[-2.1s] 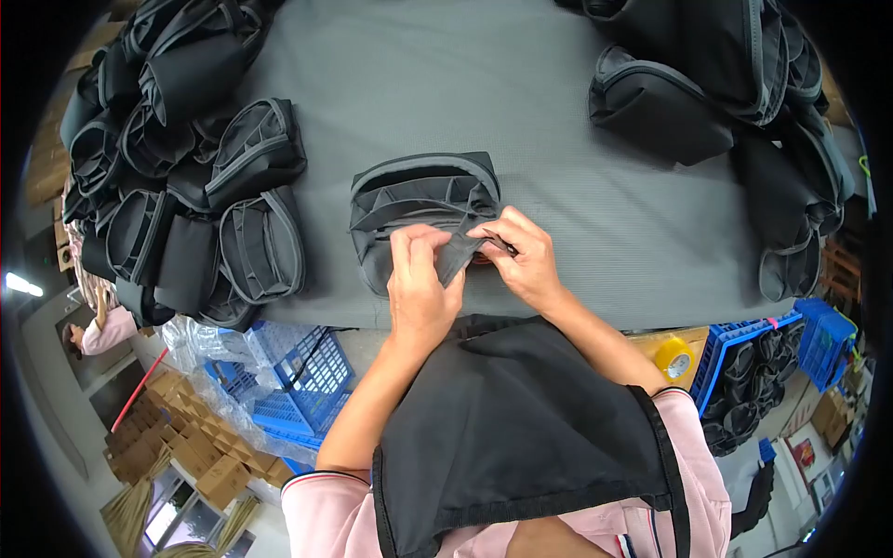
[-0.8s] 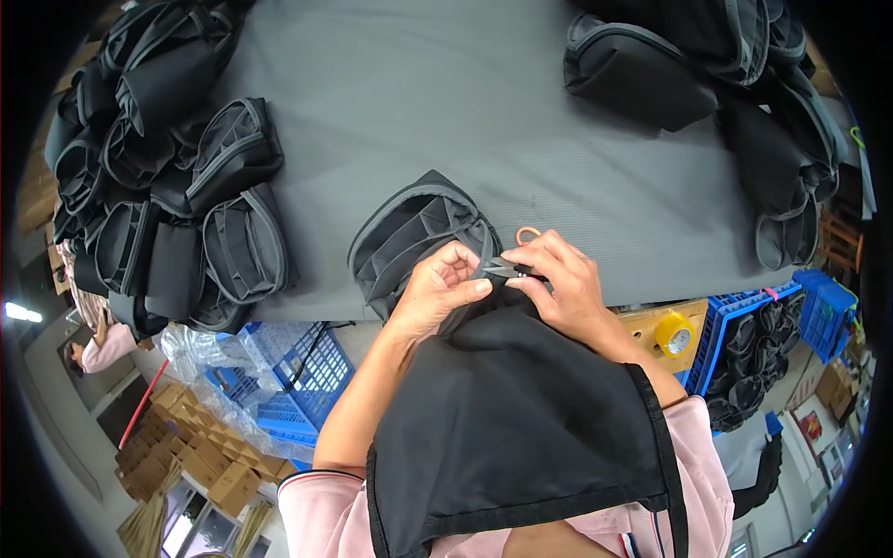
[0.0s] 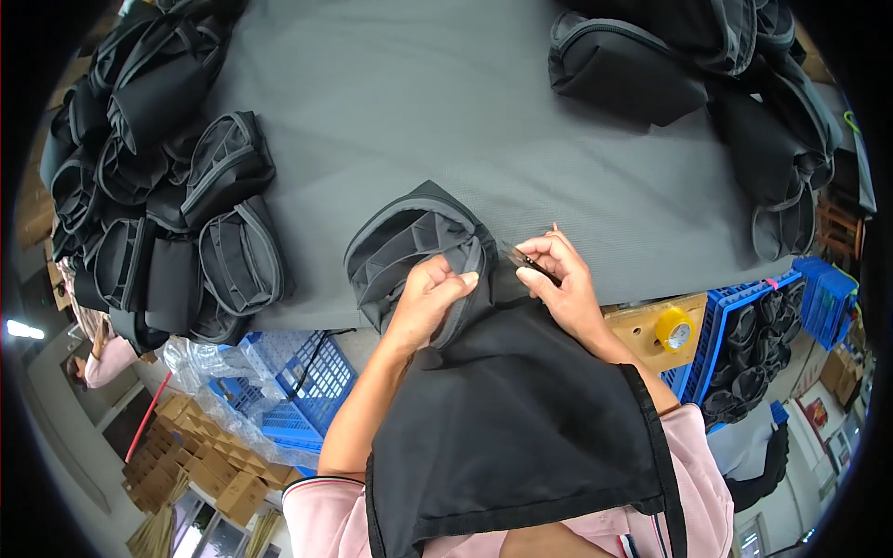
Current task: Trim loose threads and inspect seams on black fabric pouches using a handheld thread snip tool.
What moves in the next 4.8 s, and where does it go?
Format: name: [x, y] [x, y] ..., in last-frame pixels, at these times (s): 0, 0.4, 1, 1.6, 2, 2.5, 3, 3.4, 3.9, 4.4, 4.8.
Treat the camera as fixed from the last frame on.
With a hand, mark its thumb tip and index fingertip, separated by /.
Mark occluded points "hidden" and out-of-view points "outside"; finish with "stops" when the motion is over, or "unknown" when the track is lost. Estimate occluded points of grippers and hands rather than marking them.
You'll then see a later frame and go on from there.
black fabric pouch with grey zipper trim: [417, 259] [424, 258] [425, 261] [418, 233] [409, 240] [406, 238] [410, 236] [411, 235] [411, 233] [398, 204] [397, 195]
black thread snips with orange cord: [530, 264] [500, 264] [504, 267] [521, 265] [495, 217] [511, 210] [502, 252] [489, 247] [490, 244] [502, 198] [497, 183]
left hand: [474, 275]/[452, 285] [461, 283]/[433, 293] [451, 292]/[420, 302] [374, 197]/[395, 184] [464, 240]/[456, 237] [470, 225]/[445, 227] [465, 210]/[446, 208] [466, 209]/[446, 207] [466, 206]/[445, 208] [470, 237]/[439, 216] [442, 196]/[429, 192]
right hand: [521, 272]/[521, 252] [499, 276]/[495, 255] [494, 279]/[490, 256] [495, 281]/[508, 248] [471, 227]/[487, 214] [475, 212]/[478, 199] [503, 261]/[503, 240] [498, 257]/[495, 234] [501, 254]/[500, 235] [477, 210]/[484, 202] [473, 201]/[477, 191]

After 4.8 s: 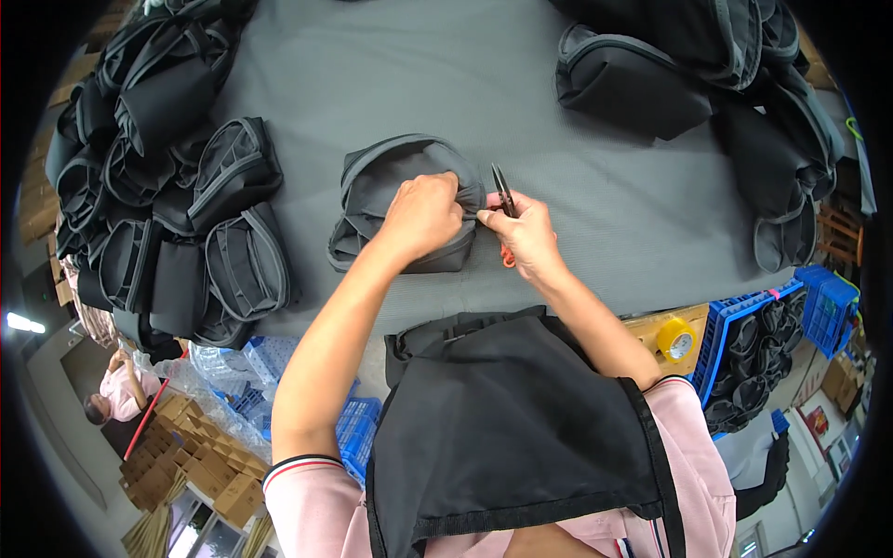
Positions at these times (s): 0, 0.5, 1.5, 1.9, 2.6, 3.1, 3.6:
black fabric pouch with grey zipper trim: [405, 205] [413, 207] [415, 208] [416, 213] [425, 222] [436, 248] [437, 263]
black thread snips with orange cord: [504, 194] [528, 215] [505, 205] [507, 155] [537, 174] [515, 215] [502, 224]
left hand: [449, 206]/[436, 203] [471, 191]/[454, 201] [472, 189]/[455, 197] [477, 204]/[459, 205] [498, 214]/[475, 196] [486, 248]/[476, 232] [485, 274]/[471, 265]
right hand: [480, 212]/[484, 202] [511, 216]/[516, 197] [515, 211]/[512, 192] [479, 183]/[493, 168] [500, 191]/[511, 174] [513, 225]/[512, 198] [522, 232]/[511, 208]

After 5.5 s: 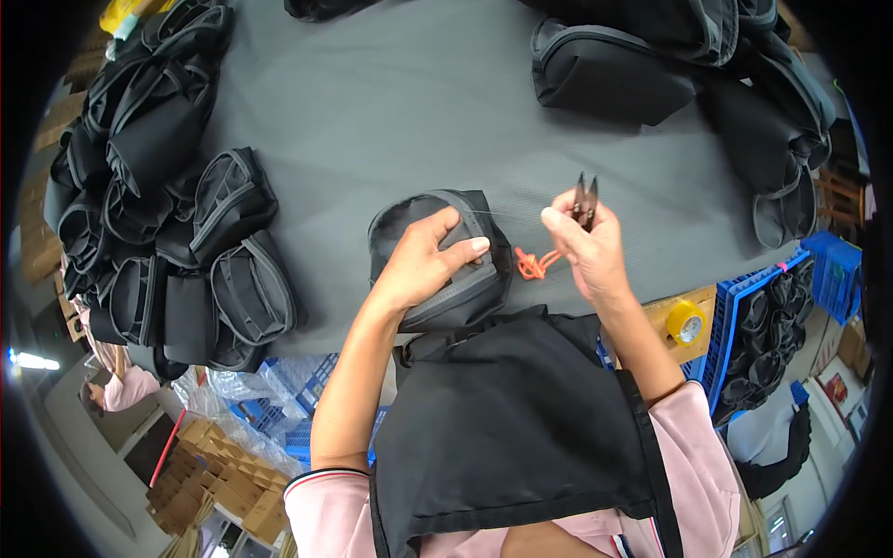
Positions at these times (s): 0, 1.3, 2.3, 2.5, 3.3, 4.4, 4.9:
black thread snips with orange cord: [585, 204] [500, 227] [503, 238] [517, 251] [529, 232] [525, 234] [550, 203]
left hand: [487, 242]/[474, 242] [482, 265]/[460, 262] [492, 275]/[469, 269] [488, 271]/[469, 263] [501, 262]/[493, 242] [505, 260]/[487, 244] [503, 229]/[498, 232]
right hand: [537, 217]/[549, 222] [509, 236]/[502, 217] [518, 243]/[516, 227] [522, 259]/[518, 238] [513, 244]/[521, 225] [503, 239]/[515, 216] [525, 206]/[530, 216]

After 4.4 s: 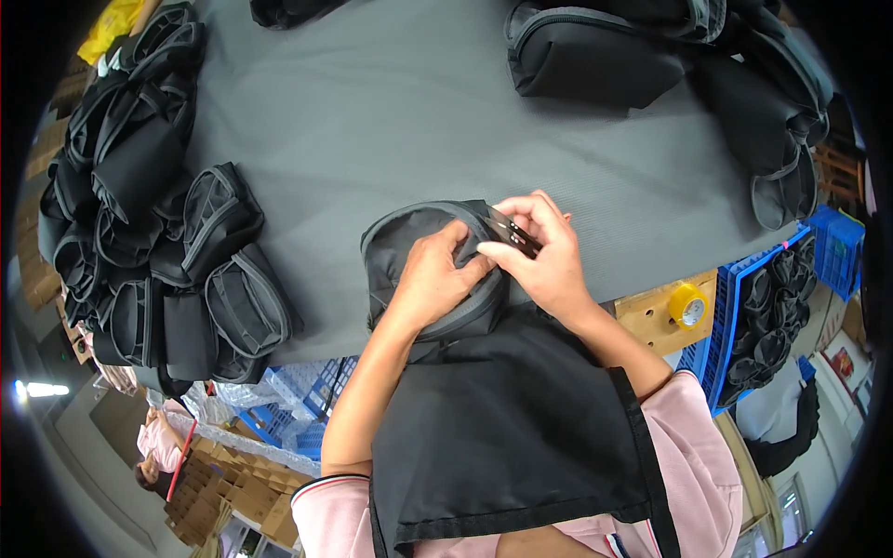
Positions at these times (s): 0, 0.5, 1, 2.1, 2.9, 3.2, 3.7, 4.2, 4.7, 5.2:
black fabric pouch with grey zipper trim: [434, 271] [440, 268] [444, 272] [444, 269] [439, 286] [438, 287] [444, 291] [180, 292] [148, 247] [150, 228]
black thread snips with orange cord: [512, 232] [538, 197] [544, 182] [545, 248] [515, 273] [505, 275] [525, 279] [553, 258] [662, 156] [669, 82]
left hand: [494, 258]/[476, 242] [490, 227]/[486, 229] [498, 211]/[490, 205] [501, 242]/[469, 223] [456, 250]/[450, 264] [453, 252]/[454, 263] [451, 270]/[453, 272] [174, 321]/[153, 298] [200, 261]/[150, 260] [164, 248]/[115, 248]
right hand: [489, 238]/[501, 214] [511, 202]/[517, 211] [518, 194]/[518, 195] [522, 252]/[530, 236] [509, 285]/[510, 260] [506, 283]/[501, 264] [510, 289]/[508, 267] [526, 269]/[523, 250] [642, 137]/[626, 136] [663, 71]/[659, 30]

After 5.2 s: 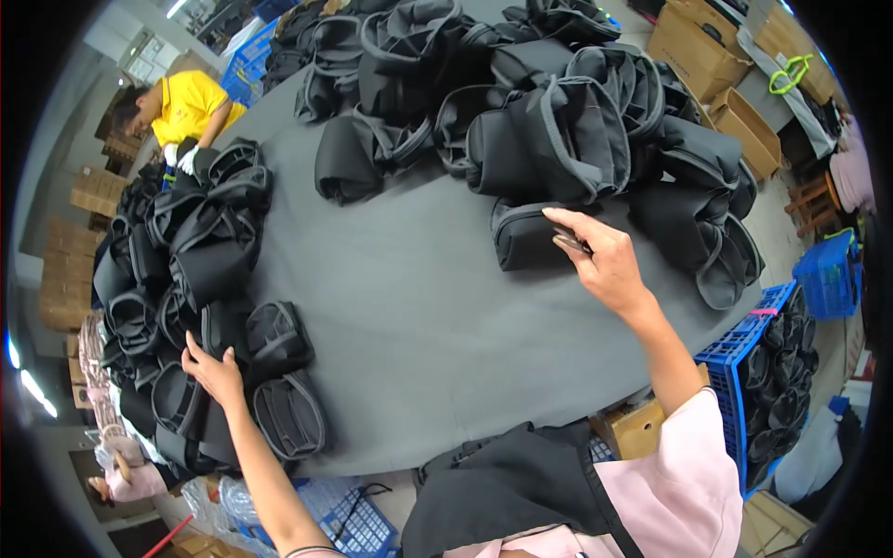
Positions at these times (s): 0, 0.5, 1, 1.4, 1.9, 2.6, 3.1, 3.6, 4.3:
black fabric pouch with grey zipper trim: [220, 332] [228, 353] stops
black thread snips with orange cord: [572, 243] [554, 253] [498, 393] [478, 360] [498, 375] [478, 377] [469, 372] [467, 366] [465, 365]
black fabric pouch with grey zipper trim: [550, 141] [516, 160] [421, 360] [411, 360] [404, 379] stops
left hand: [229, 352]/[190, 333] [353, 325]/[332, 306] [423, 387]/[422, 379] [454, 382]/[437, 380] [446, 378]/[437, 392] [460, 381]/[435, 406] stops
right hand: [570, 236]/[560, 211] [538, 238]/[521, 227] [485, 392]/[479, 386] [456, 373]/[465, 376] [480, 379]/[476, 378] [483, 386]/[476, 361] [483, 379]/[472, 359] stops

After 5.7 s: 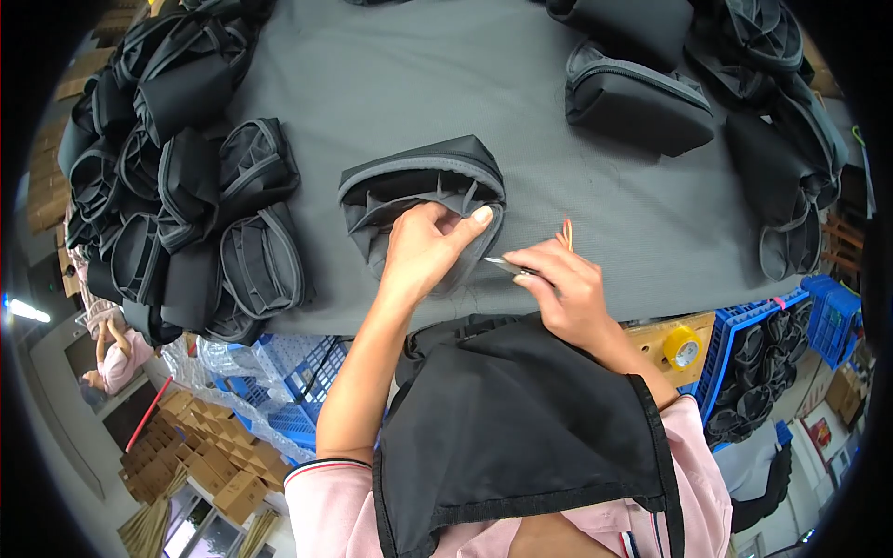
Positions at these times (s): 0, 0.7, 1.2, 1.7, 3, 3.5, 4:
black thread snips with orange cord: [512, 266] [513, 256] [536, 287] [533, 284] [510, 287] [508, 311] [509, 331]
black fabric pouch with grey zipper trim: [423, 205] [447, 260] [445, 267] [444, 266] [448, 296] [444, 312] [448, 303]
left hand: [488, 216]/[458, 230] [470, 284]/[467, 278] [491, 297]/[493, 283] [490, 299]/[491, 285] [446, 318]/[462, 306] [448, 343]/[467, 329] [445, 333]/[459, 322]
right hand: [521, 278]/[520, 255] [497, 275]/[498, 264] [528, 291]/[533, 261] [527, 292]/[528, 272] [505, 303]/[493, 279] [509, 320]/[490, 300] [502, 335]/[496, 317]

